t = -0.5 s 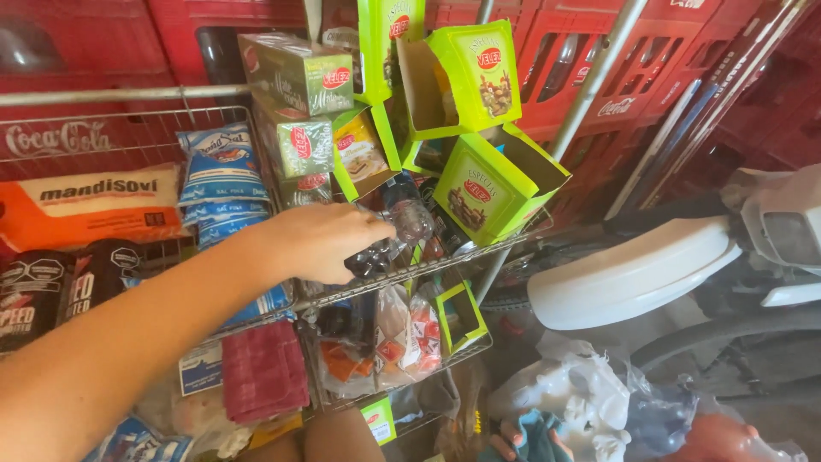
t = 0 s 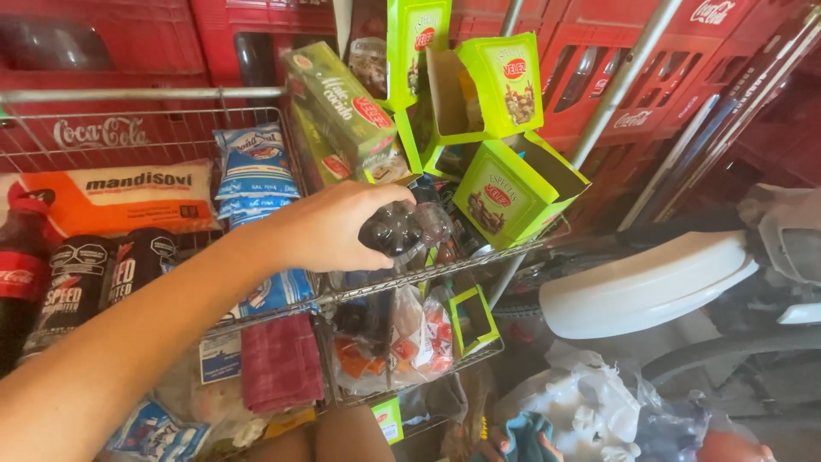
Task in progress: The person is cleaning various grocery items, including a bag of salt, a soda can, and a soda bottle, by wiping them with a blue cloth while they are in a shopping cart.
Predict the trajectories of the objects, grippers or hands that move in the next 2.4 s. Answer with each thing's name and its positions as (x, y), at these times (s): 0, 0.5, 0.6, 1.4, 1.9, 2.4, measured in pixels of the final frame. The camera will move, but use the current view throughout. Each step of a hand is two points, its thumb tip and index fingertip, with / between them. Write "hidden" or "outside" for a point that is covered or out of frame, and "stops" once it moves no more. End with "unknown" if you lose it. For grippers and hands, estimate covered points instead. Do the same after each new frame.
Coca-Cola bottle: (389, 227) (363, 210) (330, 208) (209, 137) (156, 92) (157, 117)
blue cloth: hidden hidden (457, 406) (330, 84) (181, 5) (196, 48)
left hand: (386, 266)/(407, 199) (381, 262)/(398, 170) (354, 269)/(358, 160) (182, 235)/(173, 147) (180, 183)/(181, 137) (167, 204)/(177, 182)

